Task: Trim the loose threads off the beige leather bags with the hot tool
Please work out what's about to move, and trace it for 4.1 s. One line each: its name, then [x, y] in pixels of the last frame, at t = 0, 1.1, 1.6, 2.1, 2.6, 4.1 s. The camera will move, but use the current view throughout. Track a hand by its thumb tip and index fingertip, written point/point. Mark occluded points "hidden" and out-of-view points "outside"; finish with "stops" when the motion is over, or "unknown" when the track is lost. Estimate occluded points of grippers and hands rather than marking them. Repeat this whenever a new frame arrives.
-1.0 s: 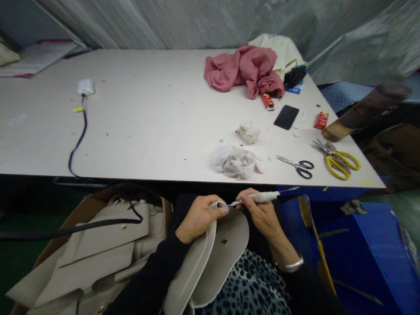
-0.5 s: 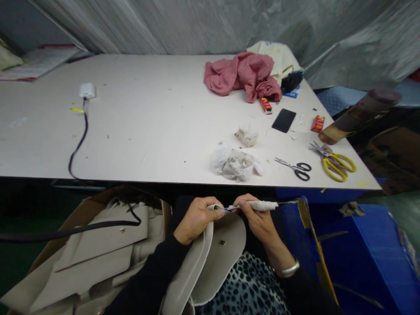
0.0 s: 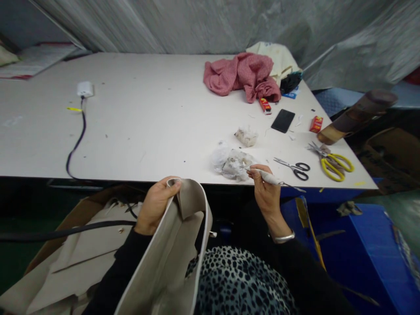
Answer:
beige leather bag: hidden [195, 256] [196, 259] [197, 262] [167, 250] [190, 224]
white wrapped hot trimming tool: [268, 178] [245, 189] [241, 189] [242, 190] [263, 206] [232, 217]
right hand: [254, 170]/[251, 170] [227, 189]/[223, 195] [222, 190]/[220, 195] [224, 190]/[220, 194] [244, 189]/[241, 190] [219, 217]/[227, 211]

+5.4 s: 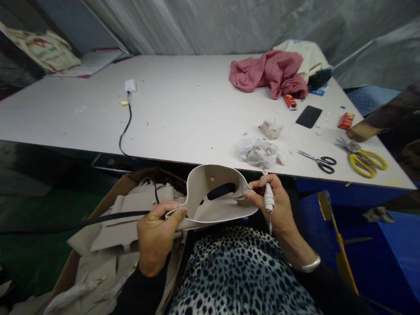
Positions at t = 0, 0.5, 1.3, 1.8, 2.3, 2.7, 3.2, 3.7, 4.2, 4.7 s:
beige leather bag: [213, 199] [213, 204] [215, 228] [201, 236] [213, 227] [220, 215] [226, 210] [228, 212] [229, 216] [229, 218]
white wrapped hot trimming tool: [268, 197] [262, 198] [261, 200] [250, 195] [253, 189] [297, 171] [291, 162] [299, 160] [284, 175] [277, 174]
left hand: [183, 208]/[182, 209] [188, 217]/[187, 217] [186, 195]/[187, 186] [228, 195]/[237, 183] [242, 185]/[238, 182] [245, 176]/[240, 178] [248, 175]/[247, 178] [248, 177]/[246, 179] [249, 180]/[248, 181] [251, 184]/[249, 185]
right hand: [246, 193]/[261, 186] [241, 196]/[255, 189] [240, 197]/[253, 190] [232, 187]/[241, 185] [241, 179]/[245, 177] [281, 158]/[277, 154] [275, 152]/[273, 154] [278, 152]/[274, 155] [266, 169]/[262, 174] [260, 170]/[258, 180]

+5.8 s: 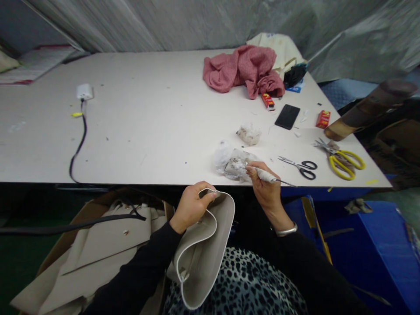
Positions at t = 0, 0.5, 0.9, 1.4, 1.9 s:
beige leather bag: [205, 247] [204, 251] [202, 255] [204, 259] [207, 261]
white wrapped hot trimming tool: [264, 175] [271, 185] [266, 194] [261, 195] [253, 185]
left hand: [217, 194]/[217, 195] [223, 199]/[220, 201] [228, 202]/[223, 201] [230, 203]/[225, 202] [230, 204]/[225, 204]
right hand: [248, 168]/[247, 168] [252, 177]/[247, 181] [244, 189]/[240, 195] [241, 191]/[237, 196] [236, 183]/[234, 191]

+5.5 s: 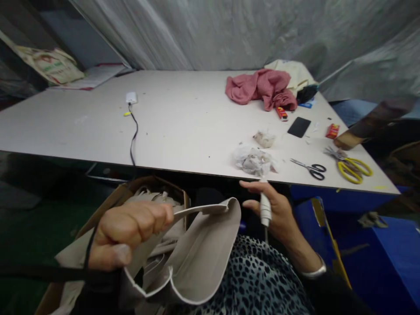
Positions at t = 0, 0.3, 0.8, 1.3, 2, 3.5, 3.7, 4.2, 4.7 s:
beige leather bag: [187, 254] [197, 240] [206, 236] [209, 259] [220, 241] [226, 238] [227, 240] [232, 244] [226, 241]
white wrapped hot trimming tool: [265, 208] [254, 214] [272, 214] [266, 216] [295, 181] [284, 177] [283, 181] [276, 178] [285, 167]
left hand: [130, 203]/[137, 218] [164, 197]/[168, 216] [173, 216]/[174, 222] [247, 210]/[249, 203] [248, 197]/[247, 199] [251, 193]/[249, 194] [253, 194]/[251, 196] [260, 200]/[256, 202] [253, 195]/[250, 196]
right hand: [244, 203]/[245, 187] [235, 223]/[235, 203] [250, 211]/[254, 206] [247, 207]/[249, 206] [281, 170]/[275, 162] [270, 171]/[264, 179] [266, 178]/[261, 185] [263, 177]/[264, 191] [271, 161]/[269, 161]

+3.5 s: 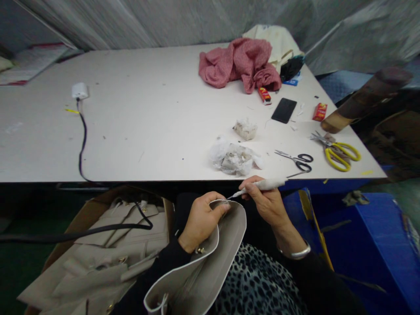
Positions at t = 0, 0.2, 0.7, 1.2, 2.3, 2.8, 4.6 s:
beige leather bag: [205, 261] [205, 264] [212, 269] [205, 264] [200, 267] [203, 271] [177, 234]
white wrapped hot trimming tool: [264, 186] [264, 189] [256, 187] [267, 170] [263, 188] [260, 191] [238, 239]
left hand: [229, 205]/[228, 206] [232, 207]/[230, 209] [239, 214]/[235, 216] [231, 207]/[229, 208] [231, 209]/[229, 209] [233, 212]/[230, 211] unknown
right hand: [247, 180]/[242, 188] [243, 188]/[240, 195] [240, 188]/[243, 202] [250, 164]/[249, 163] [243, 190]/[241, 197] [240, 194]/[239, 201] [221, 232]/[221, 218]

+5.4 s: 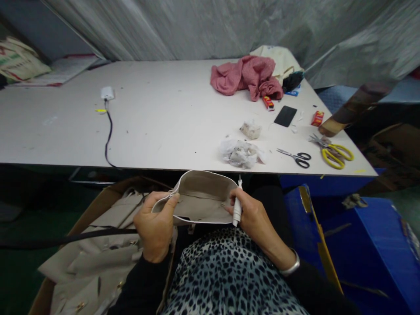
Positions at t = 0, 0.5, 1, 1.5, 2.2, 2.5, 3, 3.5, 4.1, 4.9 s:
beige leather bag: [200, 199] [201, 195] [198, 201] [190, 216] [195, 229] [185, 220] [210, 215] [213, 215] [213, 223] [213, 222]
white wrapped hot trimming tool: [237, 208] [246, 201] [248, 203] [243, 211] [241, 190] [272, 171] [265, 163] [258, 154] [259, 170] [255, 171]
left hand: [176, 194]/[171, 196] [175, 196]/[170, 197] [173, 204]/[163, 204] [152, 201]/[146, 204] [222, 185]/[225, 184] [215, 169]/[211, 172] [225, 174]/[222, 177] [227, 179]/[225, 179] [231, 185]/[229, 186] [231, 186]/[229, 187]
right hand: [228, 207]/[231, 202] [231, 199]/[243, 193] [231, 197]/[244, 193] [222, 207]/[234, 202] [228, 182]/[232, 176] [257, 160]/[254, 156] [250, 154]/[251, 156] [244, 151]/[247, 153] [244, 166]/[240, 173] [241, 167]/[239, 178]

